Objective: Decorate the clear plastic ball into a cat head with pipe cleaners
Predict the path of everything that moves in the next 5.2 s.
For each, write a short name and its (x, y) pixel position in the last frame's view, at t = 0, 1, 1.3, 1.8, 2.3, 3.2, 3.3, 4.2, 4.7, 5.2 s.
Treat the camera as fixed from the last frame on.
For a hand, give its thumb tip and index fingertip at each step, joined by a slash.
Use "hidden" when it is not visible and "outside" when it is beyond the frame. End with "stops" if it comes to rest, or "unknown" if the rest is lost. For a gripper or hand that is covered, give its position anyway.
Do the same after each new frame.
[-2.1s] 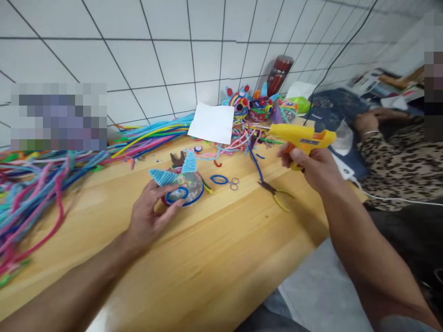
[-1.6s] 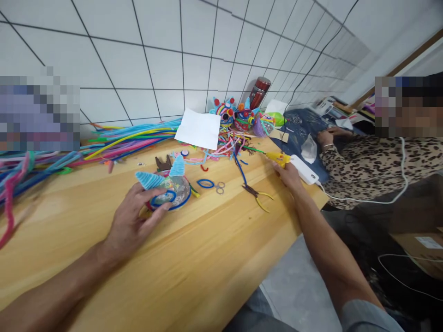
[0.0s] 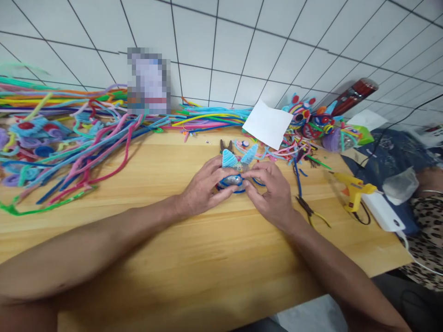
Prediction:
small metal scissors: (270, 188) (270, 188) (270, 189) (270, 191) (293, 169) (254, 185) stops
right hand: (247, 179)/(241, 178) (306, 205)/(305, 202) (270, 191)/(271, 188) (268, 189)/(274, 192) (291, 171)/(294, 177) (252, 189)/(260, 194) (251, 189)/(260, 195) (261, 190)/(252, 185) (259, 187)/(253, 183) (255, 187)/(252, 184)

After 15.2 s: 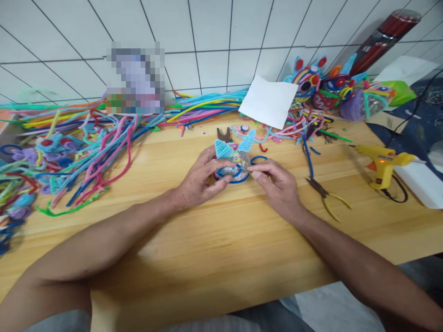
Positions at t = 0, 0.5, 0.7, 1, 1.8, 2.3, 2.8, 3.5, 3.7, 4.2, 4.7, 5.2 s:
left hand: (231, 178)/(236, 166) (230, 178)/(235, 165) (230, 178)/(235, 165) (230, 178)/(236, 165) (231, 178)/(236, 166) (231, 178)/(236, 166) (230, 178)/(236, 165) (231, 177)/(236, 165) (228, 179)/(235, 165) (227, 167)/(222, 143) (235, 164)/(224, 149) (236, 165)/(224, 150)
right hand: (253, 172)/(245, 172) (253, 172)/(245, 172) (255, 173)/(246, 173) (253, 172)/(245, 173) (255, 172)/(247, 173) (253, 171)/(246, 170) (255, 174)/(247, 174) (252, 174)/(244, 174) (252, 174)/(244, 174) (249, 173)/(241, 173) (248, 177)/(240, 178) (245, 178)/(238, 179)

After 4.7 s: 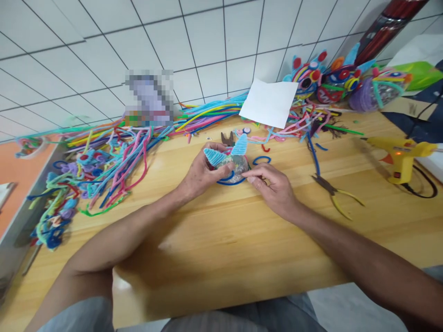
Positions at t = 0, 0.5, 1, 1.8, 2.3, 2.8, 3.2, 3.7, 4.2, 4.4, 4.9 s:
small metal scissors: (246, 176) (246, 177) (245, 179) (259, 171) (274, 170) (277, 176) (280, 178) (273, 176) (276, 175) stops
left hand: (235, 166)/(225, 153) (236, 167)/(225, 153) (232, 171)/(226, 154) (236, 179)/(229, 149) stops
right hand: (249, 177)/(241, 178) (246, 178)/(239, 179) (248, 177)/(239, 180) (258, 172)/(252, 169) (282, 155)/(265, 163) (276, 163)/(264, 168) (277, 168)/(276, 182) (269, 166)/(260, 172) (273, 168)/(261, 170) (274, 169)/(262, 171) (273, 169)/(262, 174)

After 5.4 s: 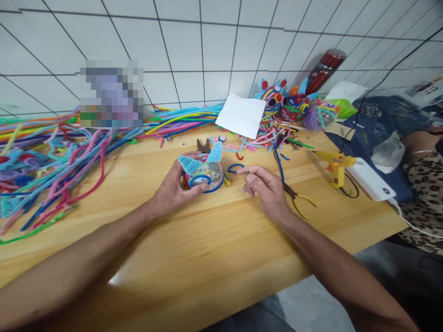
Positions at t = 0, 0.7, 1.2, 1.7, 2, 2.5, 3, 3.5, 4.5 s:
small metal scissors: (250, 181) (264, 189) stops
right hand: (245, 175)/(236, 175) (255, 173)/(253, 178) (252, 170)/(258, 169) (228, 176)/(230, 181) (395, 103)/(429, 118) (280, 177)/(281, 164) (234, 176)/(240, 183) unknown

